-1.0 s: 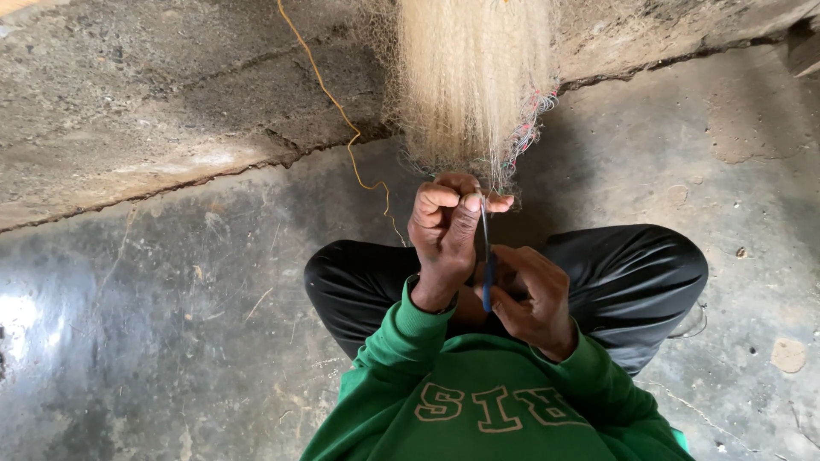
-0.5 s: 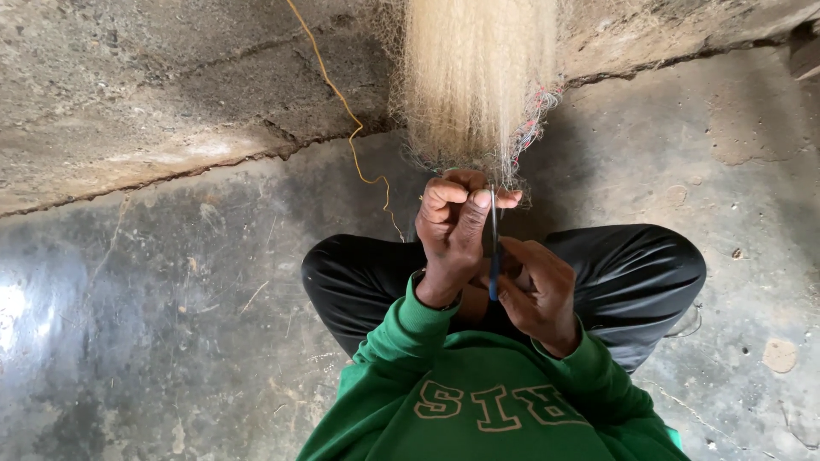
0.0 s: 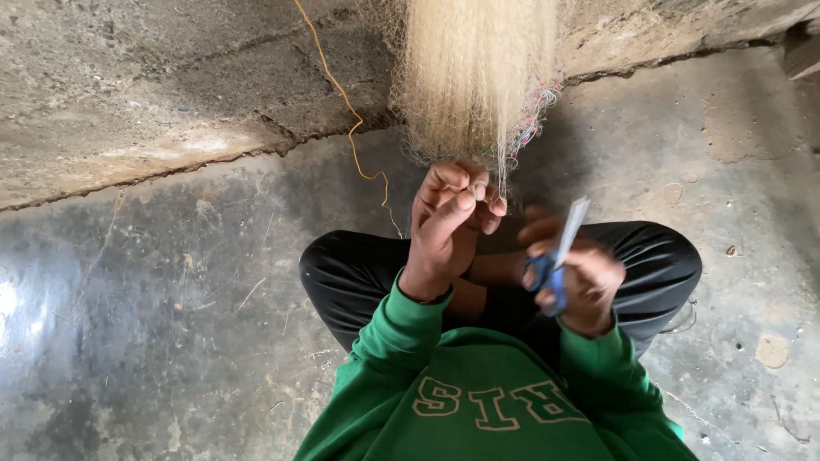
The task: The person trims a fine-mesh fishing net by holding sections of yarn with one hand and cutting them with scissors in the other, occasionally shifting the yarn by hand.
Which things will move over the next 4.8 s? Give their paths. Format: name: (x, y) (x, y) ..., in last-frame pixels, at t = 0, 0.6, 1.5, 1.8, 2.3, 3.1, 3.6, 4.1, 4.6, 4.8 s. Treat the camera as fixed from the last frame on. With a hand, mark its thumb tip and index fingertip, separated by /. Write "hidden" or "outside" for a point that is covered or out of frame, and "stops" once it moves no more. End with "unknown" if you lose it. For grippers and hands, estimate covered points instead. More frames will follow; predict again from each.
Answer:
blue-handled scissors: (555, 262) (624, 180) (642, 184) (640, 184) (645, 184) (643, 190) (623, 205) (631, 203) (630, 205) (624, 208)
left hand: (472, 198)/(461, 190) (477, 208)/(468, 197) (468, 193)/(450, 197) (467, 200)/(448, 203) (474, 200)/(451, 201) (462, 194)/(440, 190) (437, 146)/(503, 144) (444, 161)/(467, 159) (420, 163)/(441, 165) (445, 187)/(444, 162)
right hand: (532, 300)/(533, 254) (640, 238)/(579, 179) (654, 235)/(605, 182) (653, 235)/(605, 181) (661, 236)/(613, 183) (656, 246)/(608, 189) (636, 263)/(583, 203) (649, 259)/(593, 202) (656, 263)/(591, 210) (652, 264)/(586, 211)

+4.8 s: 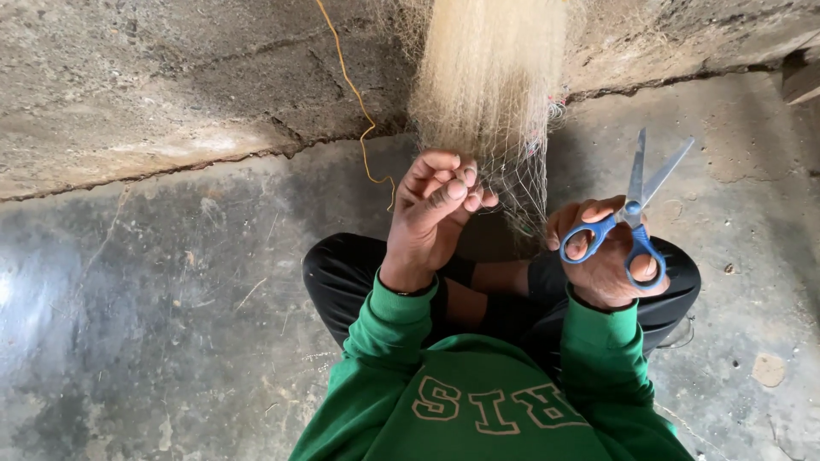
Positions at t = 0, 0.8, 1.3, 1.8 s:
blue-handled scissors: (630, 214) (615, 208) (602, 197) (511, 219)
left hand: (457, 187)/(457, 162) (463, 227)/(440, 187) (448, 222)/(434, 187) (465, 215)/(448, 176)
right hand: (657, 269)/(593, 216) (641, 264)/(578, 214) (624, 250)/(567, 203) (508, 227)/(515, 214)

